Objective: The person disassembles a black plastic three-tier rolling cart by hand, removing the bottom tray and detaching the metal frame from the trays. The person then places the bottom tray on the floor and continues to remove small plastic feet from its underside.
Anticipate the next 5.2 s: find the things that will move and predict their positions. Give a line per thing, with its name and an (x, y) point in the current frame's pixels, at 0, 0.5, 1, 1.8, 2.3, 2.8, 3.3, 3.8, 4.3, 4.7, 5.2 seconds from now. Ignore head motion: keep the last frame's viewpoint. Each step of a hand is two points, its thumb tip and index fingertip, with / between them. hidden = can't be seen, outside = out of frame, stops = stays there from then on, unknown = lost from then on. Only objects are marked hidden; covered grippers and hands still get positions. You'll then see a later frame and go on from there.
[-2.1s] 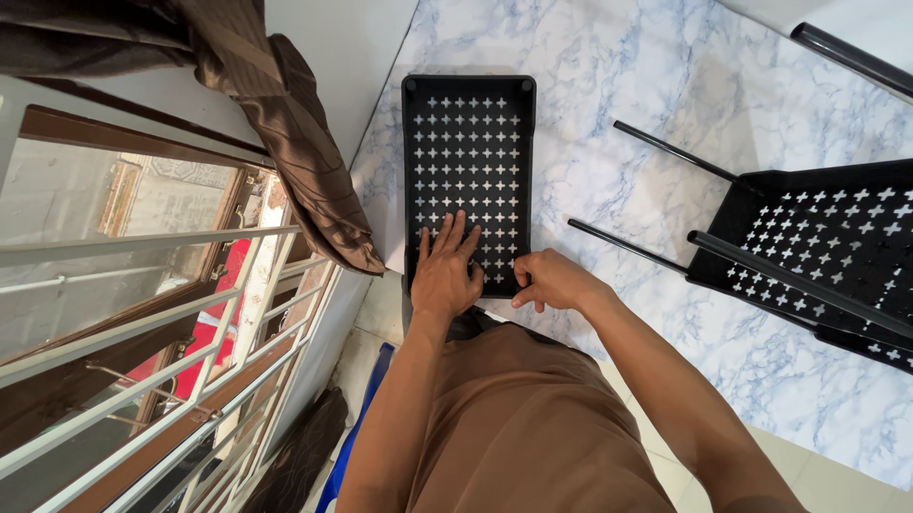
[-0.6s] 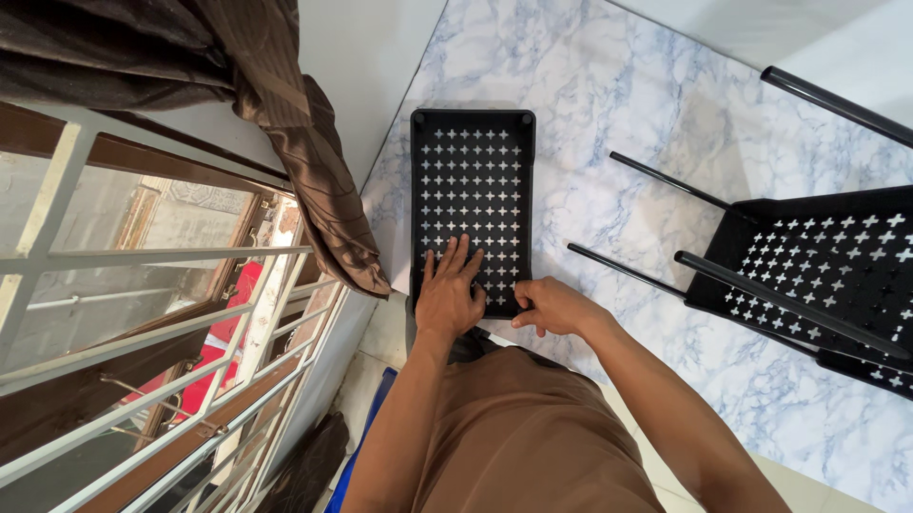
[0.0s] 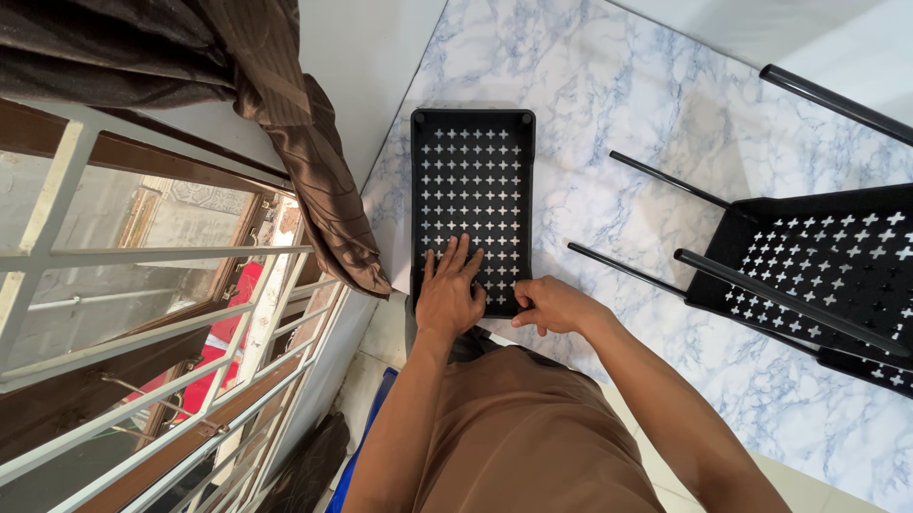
black perforated plastic tray: (472, 212) (471, 211) (470, 211) (473, 210) (473, 211) (474, 211) (471, 209) (461, 223) (468, 226) (446, 220) (451, 223)
left hand: (474, 290)/(478, 250) (474, 289)/(478, 251) (474, 289)/(479, 250) (475, 288)/(479, 250) (475, 288)/(479, 250) (475, 287)/(479, 250) (479, 288)/(478, 247) (404, 293)/(404, 272) (411, 314)/(406, 290) (391, 311)/(384, 283) (387, 311)/(385, 282)
right hand: (515, 325)/(533, 311) (515, 324)/(533, 311) (515, 324)/(533, 310) (515, 324)/(531, 305) (514, 323)/(531, 309) (515, 318)/(527, 307) (517, 315)/(529, 303) (499, 315)/(507, 303) (449, 316)/(451, 307) (488, 315)/(489, 307) (500, 313)/(489, 310)

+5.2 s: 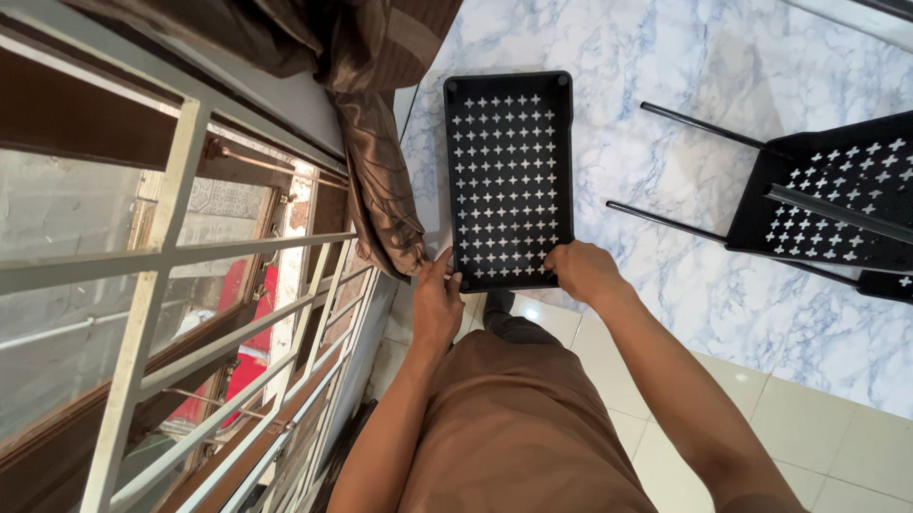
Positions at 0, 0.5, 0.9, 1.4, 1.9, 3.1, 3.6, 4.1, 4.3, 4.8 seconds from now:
black perforated plastic tray: (511, 181) (518, 185) (524, 185) (523, 187) (523, 186) (525, 186) (527, 185) stops
left hand: (456, 276)/(450, 247) (454, 270)/(449, 249) (458, 270)/(455, 251) (457, 270)/(455, 252) (458, 270)/(455, 251) (460, 269)/(457, 250) (461, 270)/(459, 252) (467, 274)/(466, 268) stops
right hand: (564, 270)/(549, 268) (558, 273)/(547, 274) (551, 270)/(551, 271) (539, 275)/(534, 269) (483, 277)/(477, 270) (479, 273)/(477, 274) (475, 276)/(476, 272) (475, 296)/(482, 283) stops

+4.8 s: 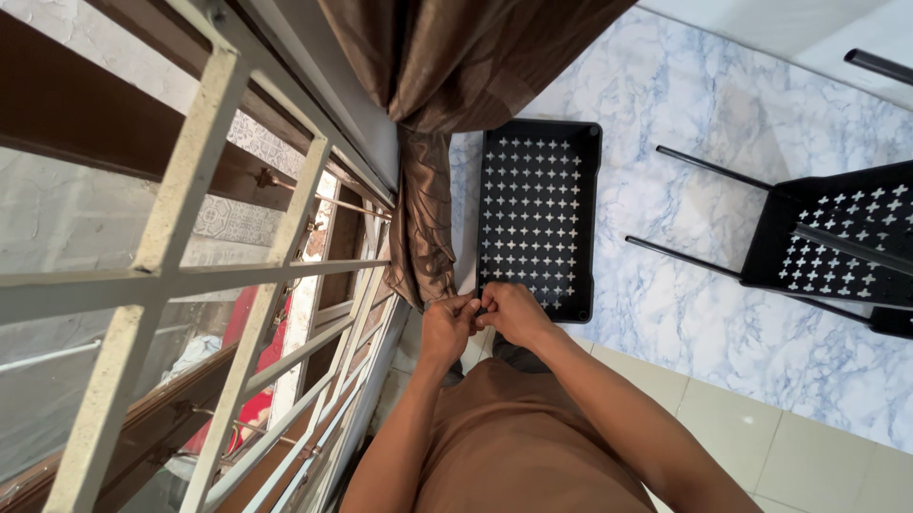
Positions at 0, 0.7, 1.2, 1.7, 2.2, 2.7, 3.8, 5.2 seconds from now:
black perforated plastic tray: (538, 219) (542, 224) (538, 228) (535, 228) (534, 221) (538, 256) (528, 242) (521, 259)
left hand: (478, 300)/(476, 294) (480, 300)/(482, 299) (480, 305)/(483, 305) (483, 311)/(483, 310) (486, 299)/(469, 265) (472, 315)/(472, 269) (575, 241)/(569, 200) (602, 249)/(566, 192)
right hand: (480, 323)/(488, 309) (480, 327)/(492, 313) (484, 322)/(497, 319) (514, 317)/(507, 307) (518, 310)/(503, 305) (542, 292)/(534, 279) (571, 284)/(579, 264) (628, 252)/(619, 239)

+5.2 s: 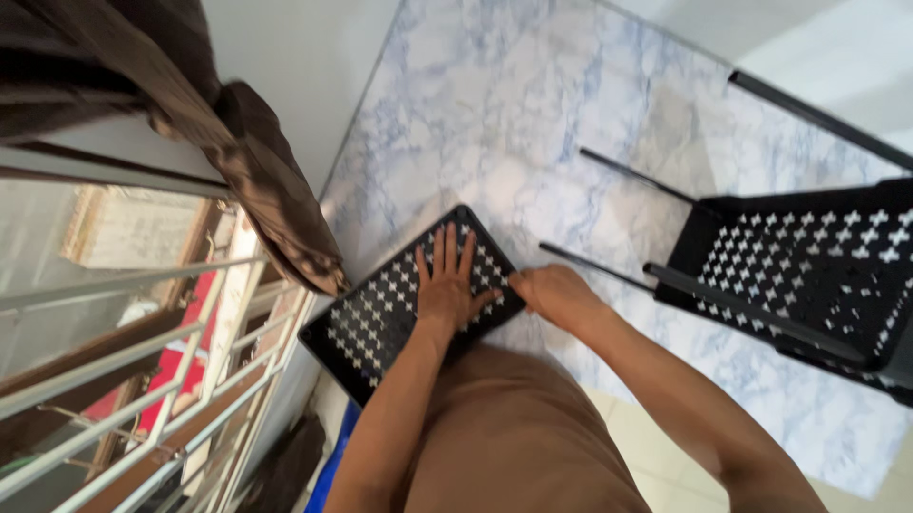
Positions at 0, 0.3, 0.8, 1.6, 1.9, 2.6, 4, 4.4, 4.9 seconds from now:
black perforated plastic tray: (414, 305) (413, 305) (413, 307) (415, 307) (415, 306) (416, 309) (420, 307) (432, 297) (454, 262)
left hand: (502, 295)/(469, 231) (501, 294)/(467, 232) (504, 296)/(469, 233) (505, 295)/(470, 231) (505, 295)/(470, 231) (505, 296)/(470, 232) (369, 285)/(369, 263) (369, 282)/(372, 278) (395, 276)/(393, 280)
right hand: (528, 300)/(519, 286) (528, 297)/(524, 289) (529, 308)/(540, 296) (529, 305)/(529, 290) (531, 308)/(528, 288) (532, 313)/(533, 294) (514, 294)/(509, 285) (514, 297)/(510, 278) (502, 303)/(500, 289)

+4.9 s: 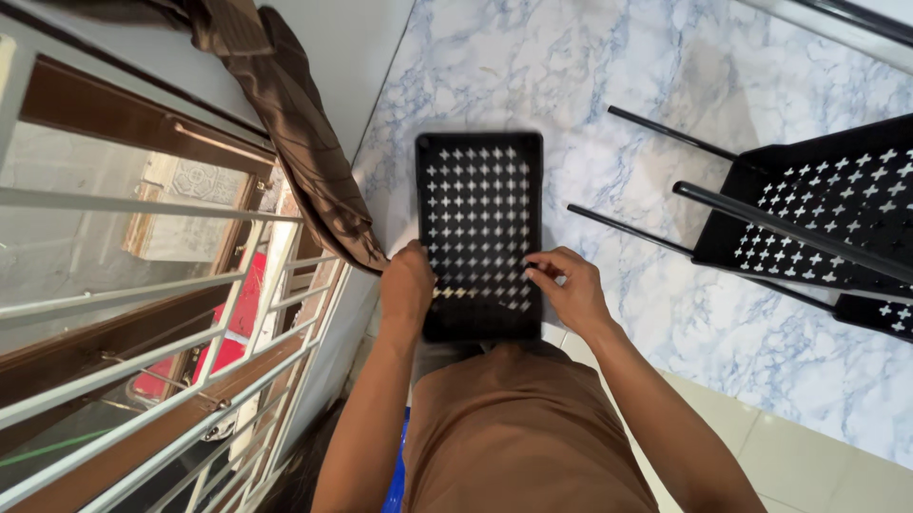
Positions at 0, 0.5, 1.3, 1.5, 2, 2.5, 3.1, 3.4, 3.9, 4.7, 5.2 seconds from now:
black perforated plastic tray: (481, 235) (481, 218) (489, 217) (487, 218) (494, 217) (493, 228) (503, 232) (497, 220) (495, 246) (494, 290) (498, 282)
left hand: (422, 247)/(420, 252) (440, 269)/(424, 240) (445, 274)/(430, 239) (445, 275)/(431, 241) (449, 275)/(433, 240) (447, 281)/(438, 248) (464, 291)/(433, 249) (484, 303)/(455, 258) (405, 284)/(399, 257) (404, 298)/(401, 249) (406, 288)/(404, 244)
right hand: (529, 274)/(527, 261) (481, 315)/(477, 304) (480, 319)/(473, 310) (475, 311)/(469, 303) (477, 310)/(464, 310) (498, 278)/(490, 272) (512, 251)/(507, 239) (481, 268)/(481, 254) (443, 294)/(442, 269) (433, 312)/(437, 300) (398, 280)/(409, 272)

